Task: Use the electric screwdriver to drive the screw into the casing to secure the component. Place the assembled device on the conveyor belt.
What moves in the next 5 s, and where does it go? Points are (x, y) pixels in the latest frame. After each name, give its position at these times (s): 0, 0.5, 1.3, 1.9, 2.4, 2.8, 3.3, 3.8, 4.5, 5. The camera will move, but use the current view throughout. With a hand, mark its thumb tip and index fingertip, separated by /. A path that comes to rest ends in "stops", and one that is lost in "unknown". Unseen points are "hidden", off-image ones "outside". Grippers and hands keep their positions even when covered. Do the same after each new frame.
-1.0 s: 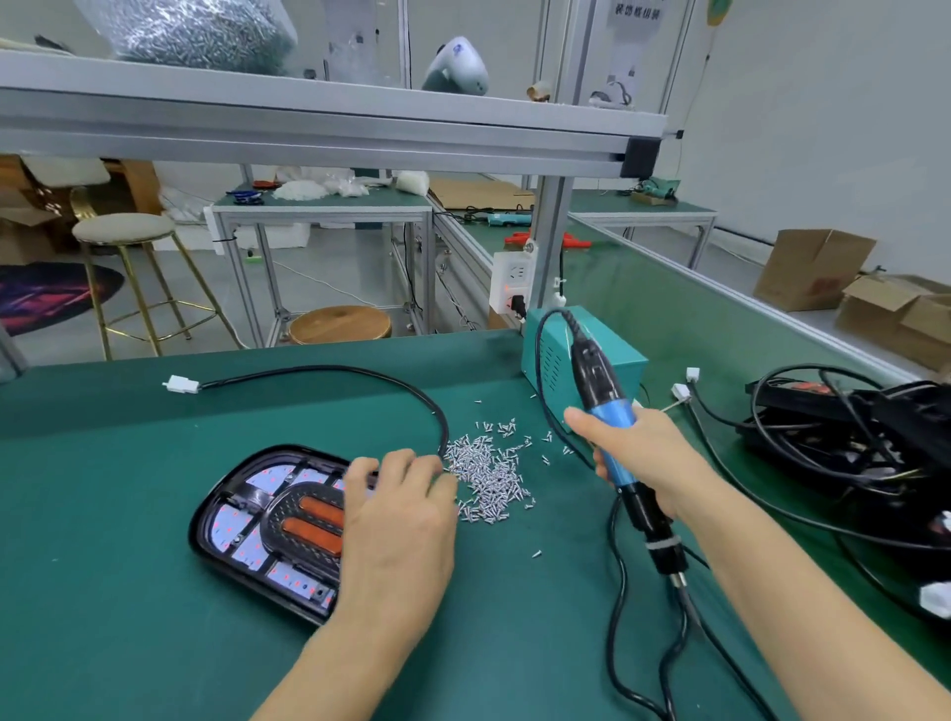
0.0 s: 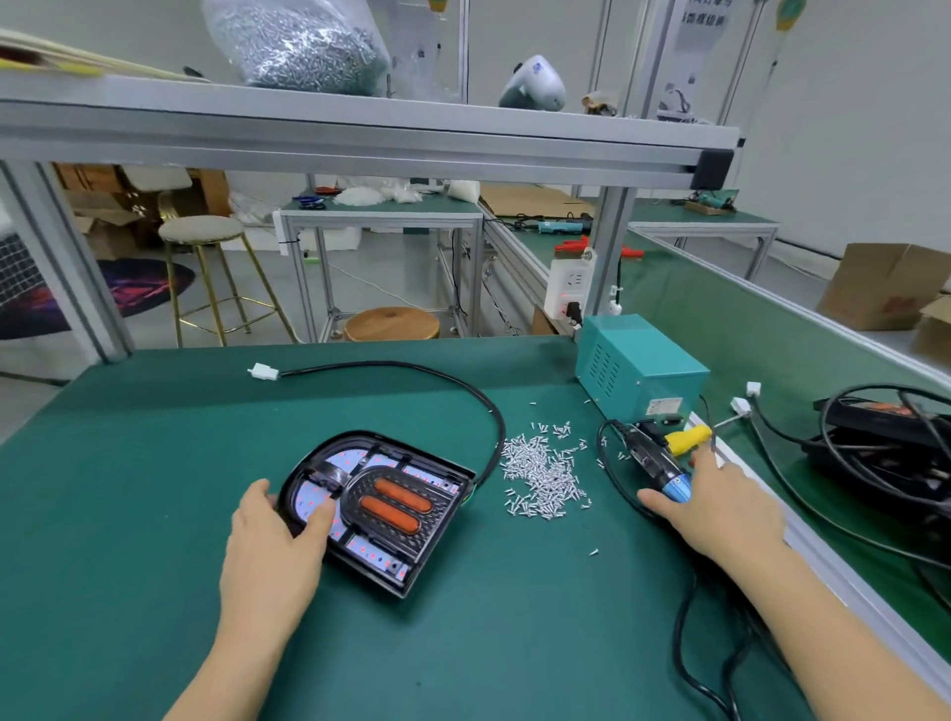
blue and black electric screwdriver: (692, 501) (707, 518) stops
black lamp device with orange strips and cable: (379, 508) (381, 507) (388, 506) (380, 503) (388, 485) (383, 414) (369, 397) (345, 403) (504, 354) (856, 340)
left hand: (325, 504)/(262, 478) (329, 505)/(259, 478) (309, 452)/(280, 392) (258, 518)/(271, 480) (274, 493)/(288, 474) (296, 380)/(320, 374) (342, 382)/(346, 339) (307, 417)/(328, 360) (465, 357)/(484, 303) (826, 361)/(767, 312)
right hand: (640, 481)/(698, 453) (487, 419)/(489, 426) (440, 368)/(446, 367) (398, 449)/(421, 466) (409, 455)/(410, 459) (413, 410)/(396, 420) (399, 395)/(383, 397) (380, 434)/(383, 401) (552, 387)/(569, 320) (894, 359)/(943, 326)

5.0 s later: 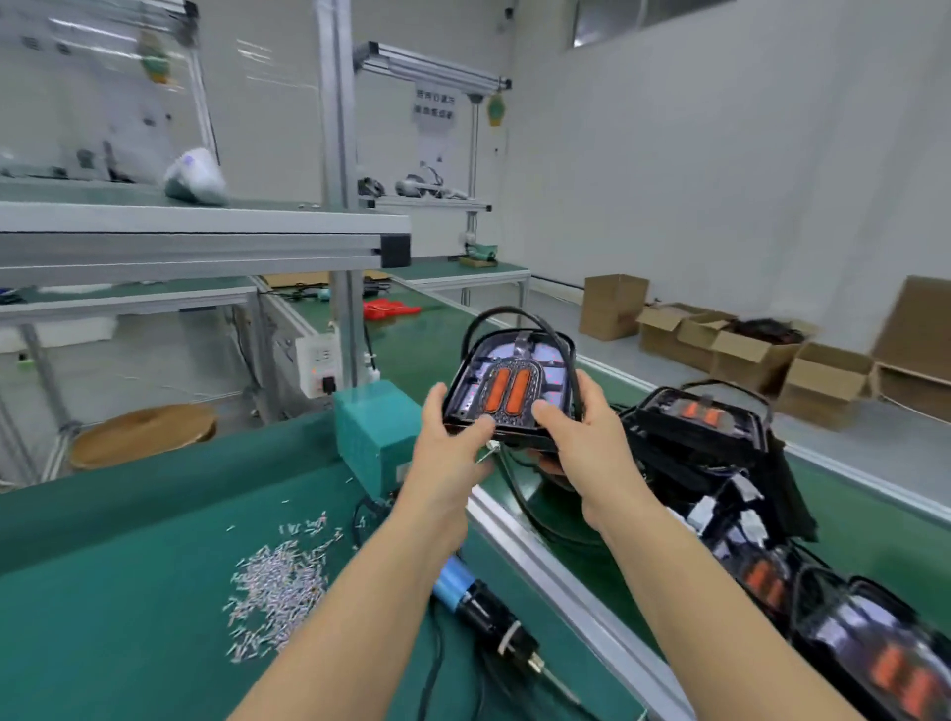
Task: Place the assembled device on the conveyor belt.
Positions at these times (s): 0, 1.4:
black lamp device with orange strips and cable: (510, 387) (568, 408)
left hand: (487, 411)/(447, 373) (559, 441)/(561, 386)
right hand: (533, 398)/(563, 363) (591, 389)/(627, 341)

